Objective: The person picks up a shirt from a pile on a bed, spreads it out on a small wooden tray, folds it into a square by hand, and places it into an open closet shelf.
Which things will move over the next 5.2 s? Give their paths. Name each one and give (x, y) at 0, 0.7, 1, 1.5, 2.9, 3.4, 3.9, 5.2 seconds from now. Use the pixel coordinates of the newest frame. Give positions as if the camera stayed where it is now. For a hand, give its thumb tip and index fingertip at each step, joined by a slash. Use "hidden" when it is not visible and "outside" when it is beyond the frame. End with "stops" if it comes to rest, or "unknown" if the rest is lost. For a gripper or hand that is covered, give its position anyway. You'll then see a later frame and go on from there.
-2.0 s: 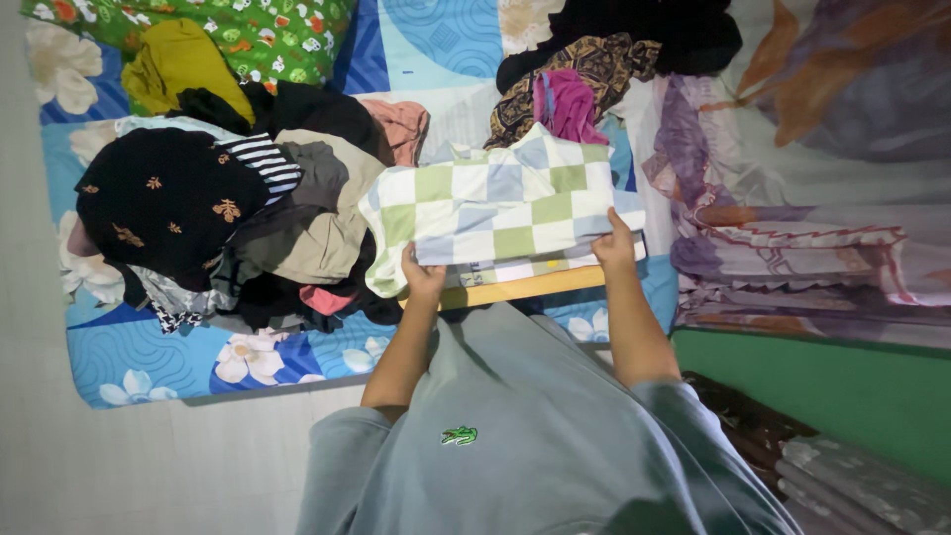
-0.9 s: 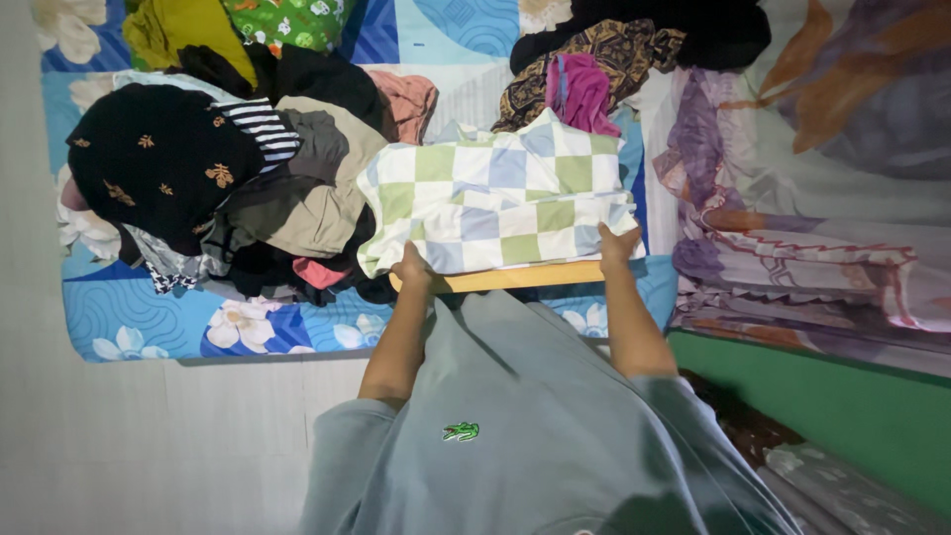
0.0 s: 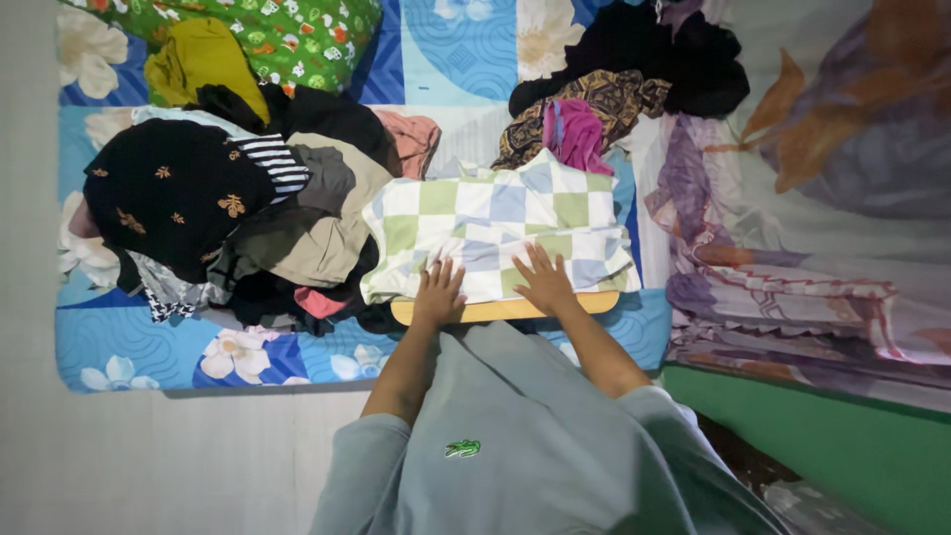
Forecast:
left hand: (469, 293)/(465, 259) (462, 233)/(459, 232) (468, 206)/(462, 182) (466, 194)/(452, 163) (465, 184)/(467, 181) (489, 205)/(492, 190) (457, 192)/(466, 185) (454, 230)/(423, 226)
right hand: (514, 288)/(513, 255) (523, 232)/(526, 217) (512, 202)/(514, 183) (503, 189)/(510, 168) (510, 189)/(508, 183) (493, 197)/(499, 180) (515, 200)/(516, 186) (596, 195)/(604, 184)

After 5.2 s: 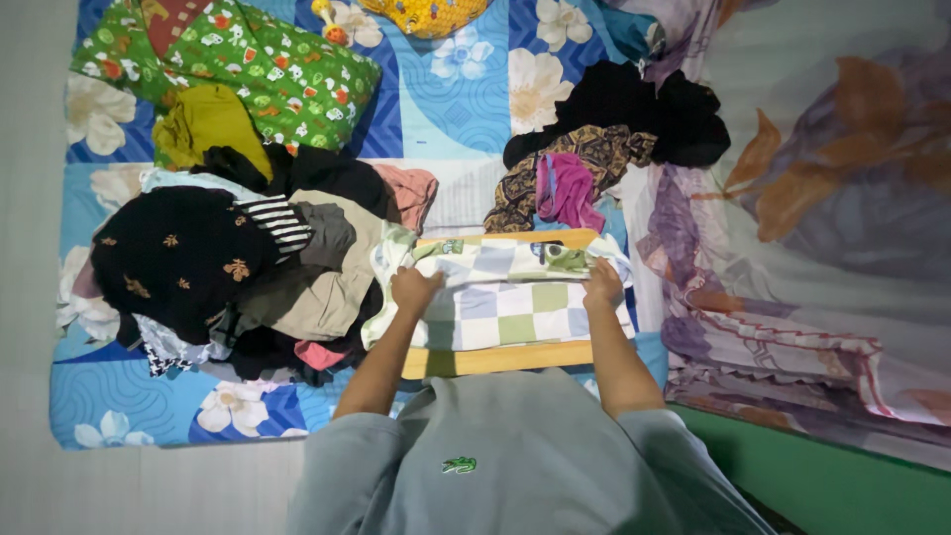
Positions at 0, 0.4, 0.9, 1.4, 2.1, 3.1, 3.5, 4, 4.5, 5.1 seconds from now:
white, green and blue checkered shirt: (498, 293) (500, 290) (492, 288) (492, 291) (483, 290) (483, 267) (485, 265) (482, 273) (486, 279) (472, 271)
left hand: (446, 284)/(415, 279) (411, 255)/(390, 264) (385, 251)/(396, 237) (378, 291)/(391, 269) (383, 276)/(372, 283) (390, 249)/(397, 243) (374, 228)/(382, 228) (396, 237)/(402, 233) (429, 242)/(428, 224) (453, 250)/(431, 208)
right hand: (587, 256)/(595, 246) (591, 257)/(608, 240) (625, 248)/(601, 233) (611, 243)/(603, 242) (482, 269)/(492, 247) (404, 242)/(395, 226) (403, 241)/(405, 223) (432, 218)/(432, 205) (460, 221)/(440, 230) (453, 199)/(465, 165)

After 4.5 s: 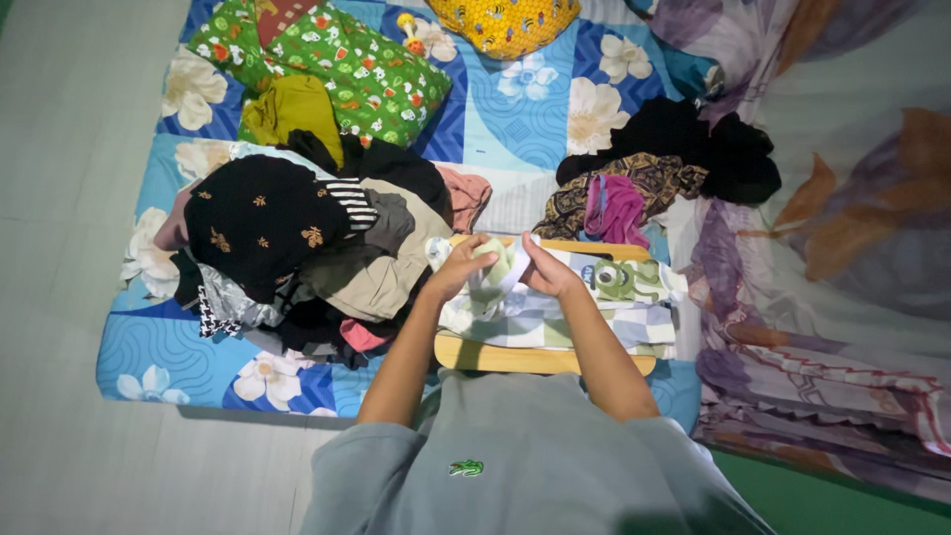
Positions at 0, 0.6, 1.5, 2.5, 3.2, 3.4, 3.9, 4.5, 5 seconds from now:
left hand: (493, 254)/(491, 236) (522, 263)/(504, 220) (495, 261)/(492, 241) (505, 280)/(500, 257) (501, 239)/(500, 235) (514, 247)/(514, 239) (515, 262)/(515, 257) (491, 277)/(476, 265) (476, 270)/(460, 273)
right hand: (524, 235)/(501, 244) (522, 213)/(535, 180) (533, 234)/(540, 223) (545, 234)/(537, 207) (552, 259)/(532, 227) (538, 255)/(537, 222) (543, 238)/(536, 238) (601, 239)/(600, 239) (623, 256)/(629, 254)

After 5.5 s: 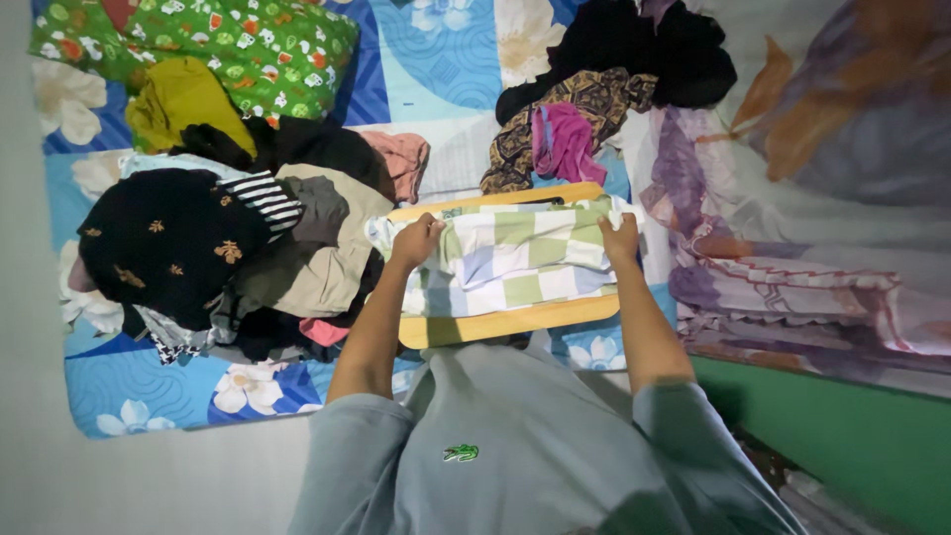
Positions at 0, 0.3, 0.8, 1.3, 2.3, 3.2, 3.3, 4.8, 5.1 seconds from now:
white, green and blue checkered shirt: (508, 260) (498, 270) (483, 275) (481, 281) (476, 270) (434, 291) (426, 294) (432, 318) (426, 307)
left hand: (443, 224)/(435, 227) (434, 235)/(421, 237) (433, 243)/(424, 215) (432, 250)/(427, 244) (461, 255)/(469, 230) (526, 289)/(537, 250) (525, 289)/(536, 250) (518, 304)/(528, 259) (530, 313)/(521, 260)
right hand: (596, 212)/(617, 209) (590, 219)/(613, 215) (544, 240)/(551, 201) (536, 252)/(538, 226) (582, 211)/(591, 193) (545, 241)/(556, 230) (537, 245)/(548, 228) (561, 223)/(562, 233) (546, 258)/(533, 278)

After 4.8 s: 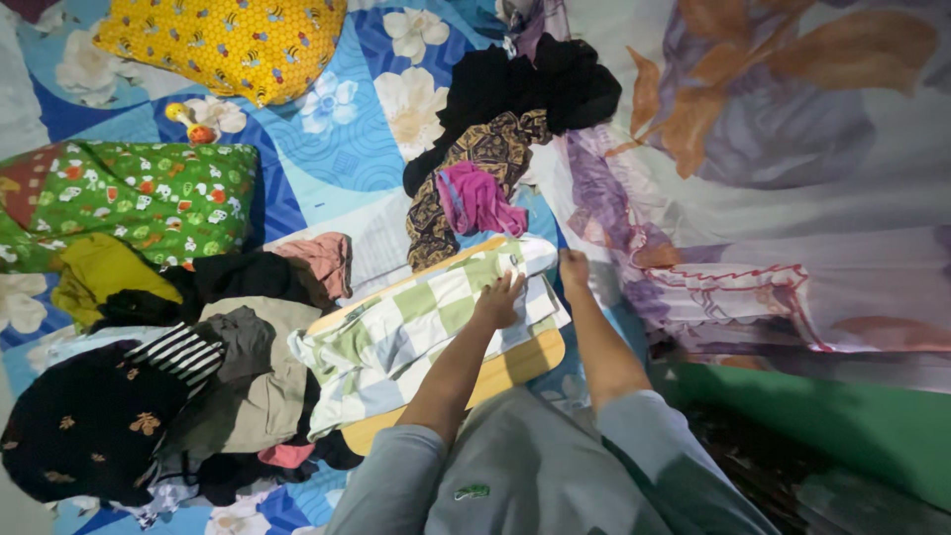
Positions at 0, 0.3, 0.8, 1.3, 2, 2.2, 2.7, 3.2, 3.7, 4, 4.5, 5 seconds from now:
white, green and blue checkered shirt: (428, 330) (421, 318) (436, 300) (447, 282) (436, 275) (434, 276) (429, 275) stops
left hand: (515, 315)/(526, 269) (527, 325)/(519, 270) (532, 321)/(512, 263) (537, 257)/(526, 240) (503, 221)/(517, 232) (493, 234)/(492, 234) (461, 249)/(460, 245) (488, 260)/(490, 233) (463, 272)/(434, 247) (484, 275)/(466, 245) (452, 242)/(439, 230) (434, 239)/(421, 218)
right hand: (561, 235)/(561, 244) (545, 270)/(531, 289) (544, 252)/(555, 250) (561, 237)/(563, 228) (506, 246)/(516, 221) (487, 267)/(489, 251) (492, 267)/(487, 246) (480, 292)/(489, 253) (480, 290)/(488, 250) (477, 283)/(482, 246) (476, 298)/(480, 258) (475, 299)/(478, 260)

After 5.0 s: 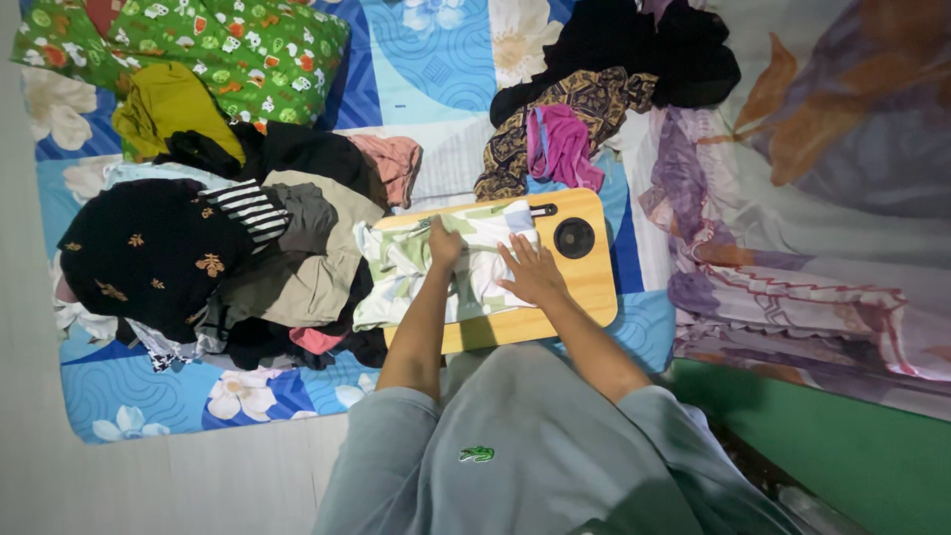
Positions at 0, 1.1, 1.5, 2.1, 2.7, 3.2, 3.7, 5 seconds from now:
white, green and blue checkered shirt: (447, 265) (456, 270) (471, 268) (470, 257) (474, 251) (480, 258) stops
left hand: (456, 223)/(443, 202) (490, 236)/(512, 233) (446, 236)/(484, 246) (443, 242)/(435, 232) (452, 253)/(434, 232) (454, 267)/(426, 242) (493, 283)/(485, 223) (487, 287)/(462, 245)
right hand: (498, 283)/(501, 244) (514, 274)/(529, 237) (479, 296)/(488, 244) (481, 286)/(476, 251) (488, 283)/(482, 246) (494, 290)/(487, 254) (492, 278)/(496, 223) (498, 261)/(542, 221)

